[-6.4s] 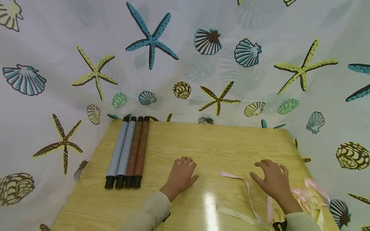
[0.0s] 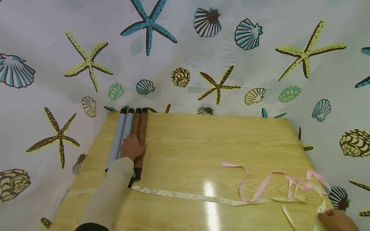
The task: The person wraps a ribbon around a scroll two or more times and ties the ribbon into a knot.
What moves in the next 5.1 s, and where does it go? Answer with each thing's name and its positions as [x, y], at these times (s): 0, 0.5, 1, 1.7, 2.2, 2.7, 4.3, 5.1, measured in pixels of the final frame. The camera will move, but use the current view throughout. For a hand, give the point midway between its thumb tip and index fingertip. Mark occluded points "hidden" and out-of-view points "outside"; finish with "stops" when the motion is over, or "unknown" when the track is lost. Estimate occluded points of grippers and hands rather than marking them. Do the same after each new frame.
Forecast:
pair of reddish-brown scrolls: [138, 142] [141, 139] [146, 140] [159, 142] [177, 160] [191, 180] stops
left hand: [144, 140] [146, 139] [152, 144] [163, 143] [179, 161] [192, 181] [155, 178] [157, 143]

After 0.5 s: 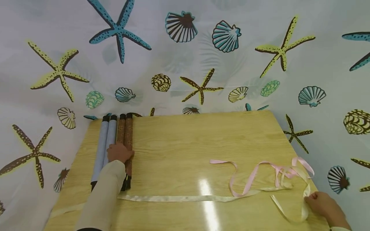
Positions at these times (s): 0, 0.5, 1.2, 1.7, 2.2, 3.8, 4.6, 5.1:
pair of reddish-brown scrolls: [124, 149] [128, 150] [141, 153] [159, 172] [174, 192] stops
cream satin ribbon: hidden hidden [202, 197] [202, 197] [204, 197] [204, 200] [206, 203] [201, 206]
left hand: [130, 147] [137, 152] [147, 152] [163, 170] [177, 190] [141, 188] [140, 153] [134, 139]

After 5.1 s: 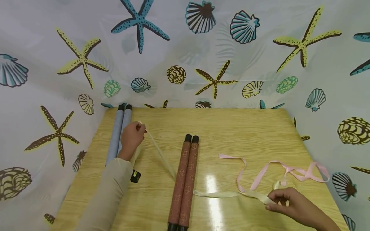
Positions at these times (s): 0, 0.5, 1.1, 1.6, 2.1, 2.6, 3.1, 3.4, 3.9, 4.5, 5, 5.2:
cream satin ribbon: [211, 195] [204, 195] [198, 192] [201, 186] stops
left hand: [148, 127] [139, 117] [132, 98] [155, 91] [177, 89] [184, 94] [183, 99] [180, 96] [178, 101] [180, 102] [178, 96] [177, 96]
right hand: [265, 201] [240, 158] [219, 96] [192, 89] [184, 103] [184, 105] [184, 100] [184, 95] [183, 89] [190, 102] [190, 101] [194, 100]

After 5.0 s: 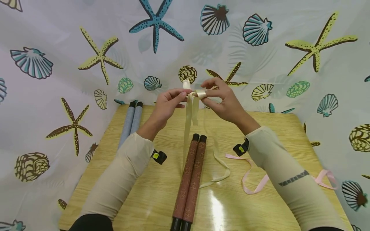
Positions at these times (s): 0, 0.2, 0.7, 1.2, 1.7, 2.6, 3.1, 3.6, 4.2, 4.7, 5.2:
cream satin ribbon: [208, 184] [207, 184] [204, 105] [203, 118] [207, 125] [208, 133] [206, 133] [205, 141] [200, 154] [195, 163] [195, 164]
left hand: [190, 94] [188, 94] [163, 89] [140, 94] [128, 99] [110, 101] [105, 105] [98, 110] [84, 121] [79, 128] [118, 136]
right hand: [201, 99] [205, 99] [221, 104] [237, 114] [249, 122] [258, 129] [262, 130] [270, 141] [272, 155] [283, 164] unknown

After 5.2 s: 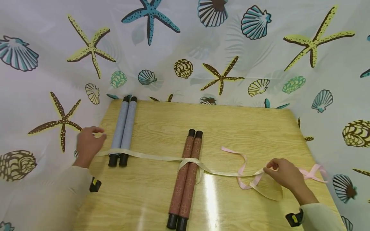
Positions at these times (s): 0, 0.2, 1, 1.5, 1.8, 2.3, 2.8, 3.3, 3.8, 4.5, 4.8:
cream satin ribbon: [191, 160] [191, 161] [191, 161] [189, 166] [188, 167] [186, 168] [185, 169] [186, 169] [188, 169] [192, 170] [191, 170]
left hand: [112, 133] [155, 143] [178, 157] [169, 155] [165, 156] [160, 159] [160, 157] [159, 146] [163, 146] [175, 144] [177, 144]

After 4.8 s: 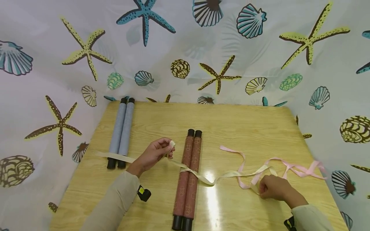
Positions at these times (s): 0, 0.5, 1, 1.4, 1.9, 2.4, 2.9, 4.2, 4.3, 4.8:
cream satin ribbon: [190, 170] [188, 170] [187, 170] [185, 169] [188, 167] [188, 165] [188, 164] [185, 161] stops
left hand: [175, 144] [171, 146] [171, 149] [173, 149] [182, 144] [184, 143] [180, 144] [145, 127] [146, 130] [180, 170]
right hand: [259, 192] [228, 153] [176, 117] [169, 124] [185, 144] [190, 144] [194, 145] [195, 143] [196, 143] [197, 137]

